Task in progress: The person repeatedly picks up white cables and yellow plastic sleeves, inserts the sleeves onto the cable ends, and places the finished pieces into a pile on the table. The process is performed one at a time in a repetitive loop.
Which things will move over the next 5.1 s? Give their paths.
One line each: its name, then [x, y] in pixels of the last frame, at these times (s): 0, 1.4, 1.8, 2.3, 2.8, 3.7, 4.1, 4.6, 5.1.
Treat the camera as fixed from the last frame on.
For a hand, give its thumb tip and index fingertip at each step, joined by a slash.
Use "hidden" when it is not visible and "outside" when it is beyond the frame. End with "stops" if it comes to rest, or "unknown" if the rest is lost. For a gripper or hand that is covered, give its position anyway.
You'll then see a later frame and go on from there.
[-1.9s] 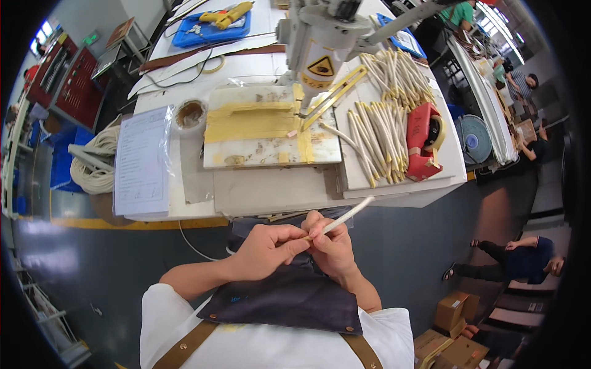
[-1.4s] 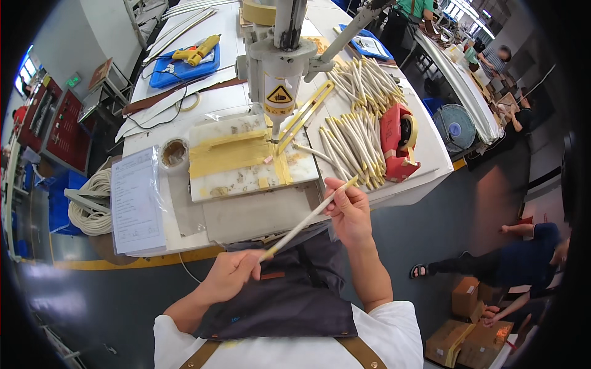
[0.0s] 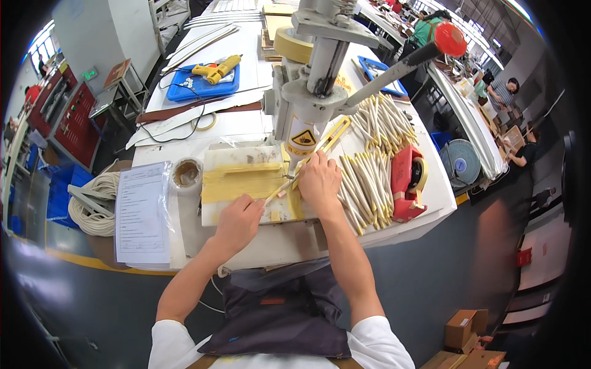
long white cord: [275, 194] [280, 188] [280, 187] [278, 185] [279, 187] [260, 192] [274, 184] [262, 184] [253, 202]
short yellow-tipped white cord piece: hidden hidden hidden hidden hidden [316, 152] [316, 152] [324, 139] [351, 248]
press lever with red knob: [402, 68] [402, 68] [402, 68] [402, 68] [402, 68] [395, 76] [389, 77] stops
left hand: [261, 211]/[262, 203] [269, 202]/[273, 194] [267, 200]/[271, 193] [268, 199]/[271, 192] [268, 199]/[270, 192] [260, 197]/[261, 183] [269, 193]/[268, 183] [262, 191]/[260, 181] [259, 204]/[257, 195]
right hand: [307, 166]/[314, 160] [306, 166]/[313, 147] [304, 165]/[310, 148] [302, 163]/[308, 149] [435, 85]/[413, 66] [465, 27]/[427, 22] [325, 172]/[321, 159] [305, 181]/[304, 176] [338, 236]/[349, 229]

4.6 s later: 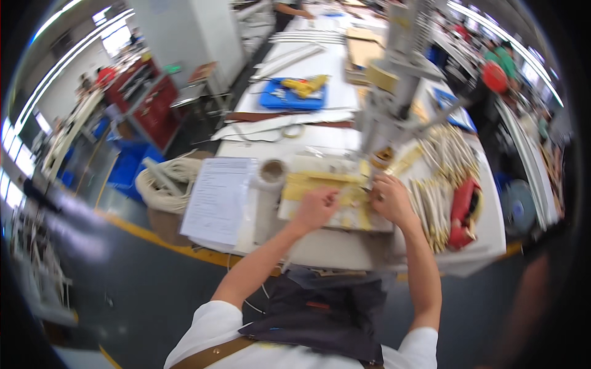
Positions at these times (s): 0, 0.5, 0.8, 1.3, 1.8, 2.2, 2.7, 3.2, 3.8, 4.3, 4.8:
long white cord: [338, 194] [328, 207] [341, 240] [341, 258] [328, 236] [338, 264] [299, 205] [305, 206] stops
short yellow-tipped white cord piece: [399, 162] [409, 249] [357, 264] [357, 255] [459, 207] [452, 207] hidden hidden hidden hidden hidden
left hand: [337, 200]/[337, 192] [333, 210]/[333, 202] [340, 247]/[343, 241] [342, 264]/[343, 260] [327, 244]/[327, 239] [332, 269]/[337, 259] [254, 208]/[254, 203] [266, 206]/[264, 203] [273, 207]/[275, 201] [275, 207]/[276, 201] [263, 213]/[264, 211]
right hand: [376, 199]/[376, 194] [400, 241]/[410, 234] [361, 254]/[369, 244] [348, 257]/[349, 246] [460, 222]/[464, 216] [353, 268]/[353, 261] [353, 216]/[357, 211] [355, 216]/[355, 211] [356, 216]/[357, 208] [356, 215]/[357, 211] [479, 223]/[480, 221]

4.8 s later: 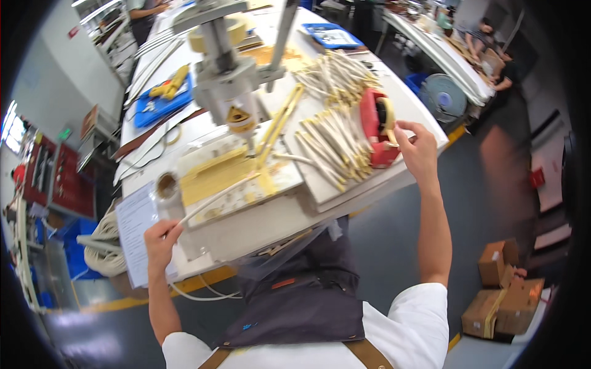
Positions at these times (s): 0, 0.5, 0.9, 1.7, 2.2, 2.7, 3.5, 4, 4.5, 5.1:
long white cord: [211, 200] [301, 220] [295, 208] [321, 210] [321, 219] [324, 220] [334, 251] [327, 235] [334, 238] [327, 236]
strip of yellow tape: [392, 137] [390, 141] [397, 145] [313, 245] [296, 242] [300, 240] [303, 264] [311, 262] [318, 254] [304, 254]
left hand: [179, 229]/[179, 226] [258, 247]/[262, 244] [262, 242]/[267, 240] [292, 244]/[291, 234] [292, 249]/[291, 239] [292, 251]/[292, 240] [309, 272]/[302, 260] [303, 266]/[313, 282] [305, 266]/[308, 248] [299, 259]/[303, 257]
right hand: [397, 130]/[398, 126] [395, 134]/[390, 139] [406, 149]/[395, 154] [316, 245]/[323, 245] [301, 243]/[310, 245] [304, 242]/[309, 241] [312, 262]/[315, 255] [310, 252]/[301, 245] [315, 247]/[310, 229] [303, 257]/[304, 246]

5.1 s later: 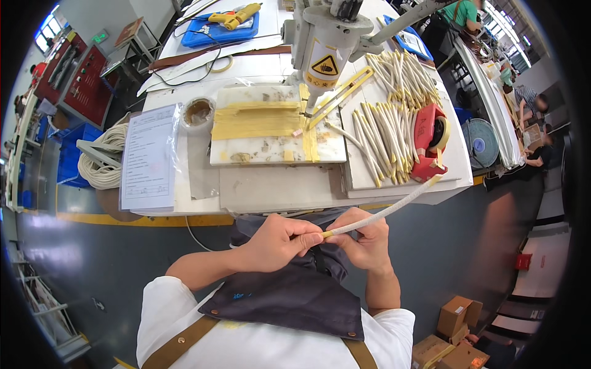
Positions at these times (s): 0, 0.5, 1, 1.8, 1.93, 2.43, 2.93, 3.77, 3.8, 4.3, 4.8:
long white cord: [356, 225] [349, 214] [314, 182] [285, 135] [283, 136] [289, 138] [292, 137] [298, 135] stops
strip of yellow tape: [327, 234] [320, 223] [310, 184] [303, 127] [301, 128] [304, 130] [308, 128] [311, 126] stops
left hand: [320, 238]/[322, 237] [314, 227]/[314, 221] [271, 208]/[274, 200] [260, 153]/[263, 146] [261, 153]/[264, 146] [263, 158]/[270, 145] [270, 155]/[275, 143] [273, 155]/[285, 140] [273, 155]/[285, 140] [276, 154]/[290, 138] [279, 149]/[291, 139]
right hand: [326, 238]/[330, 226] [320, 228]/[317, 216] [352, 151]/[336, 156] [320, 105]/[329, 106] [321, 106]/[329, 107] [326, 113]/[332, 108] [327, 112]/[333, 110] [327, 114]/[332, 109] [326, 114]/[331, 109] [322, 116]/[329, 104] [323, 115]/[327, 102]

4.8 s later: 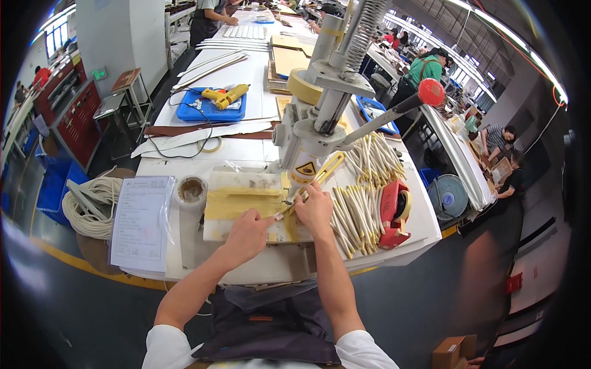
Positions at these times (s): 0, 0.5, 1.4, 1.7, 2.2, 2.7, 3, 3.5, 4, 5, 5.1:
long white cord: [281, 213] [280, 213] [253, 206] [256, 209] [248, 201] [249, 241] [243, 236] [238, 230] [231, 226] [236, 226] [236, 227]
short yellow-tipped white cord piece: hidden hidden [315, 180] [315, 180] [315, 182] [277, 281] [273, 280] [272, 277] [262, 272] stops
left hand: [263, 229]/[273, 220] [262, 228]/[272, 219] [248, 219]/[248, 206] [250, 218]/[249, 206] [249, 209]/[249, 202] [266, 238]/[275, 241] [259, 236]/[269, 240] [252, 230]/[262, 235] [247, 227]/[258, 232] [249, 228]/[262, 235] [249, 227]/[261, 235]
right hand: [300, 198]/[304, 186] [470, 79]/[430, 60] [434, 69]/[403, 67] [312, 202]/[313, 187] [301, 205]/[296, 202] [283, 320]/[281, 316] [276, 319]/[279, 315] [274, 313]/[278, 309] [270, 320]/[268, 308] [272, 320]/[260, 309] [273, 320]/[259, 308]

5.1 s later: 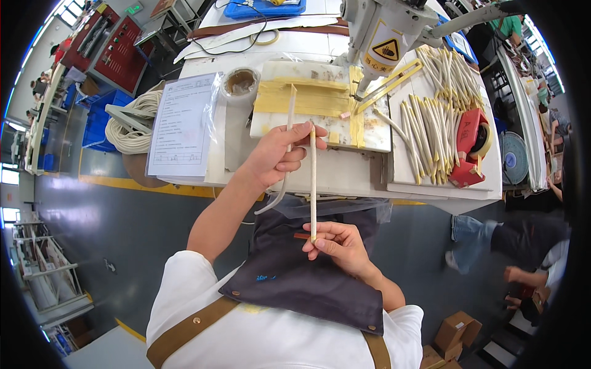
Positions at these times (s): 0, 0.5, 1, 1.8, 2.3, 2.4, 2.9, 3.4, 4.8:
long white cord: [291, 122] [284, 134] [313, 164] [282, 112] [283, 118] [284, 118] [285, 118] [273, 121] [391, 160]
short yellow-tipped white cord piece: [313, 182] [372, 172] [438, 144] hidden hidden hidden hidden hidden hidden
left hand: [307, 123]/[321, 135] [279, 114]/[309, 123] [303, 169]/[308, 168] [232, 119]/[234, 111] [239, 125]/[239, 119] [241, 125]/[241, 118] [246, 121]/[246, 117] [224, 138]/[224, 136] [342, 177]/[347, 181]
right hand: [317, 242]/[305, 225] [363, 215]/[360, 213] [430, 160]/[438, 151] [343, 129]/[345, 126] [341, 130]/[344, 126] [340, 129]/[343, 125] [341, 129]/[343, 126] [475, 156]/[479, 153] [483, 203]/[476, 199]

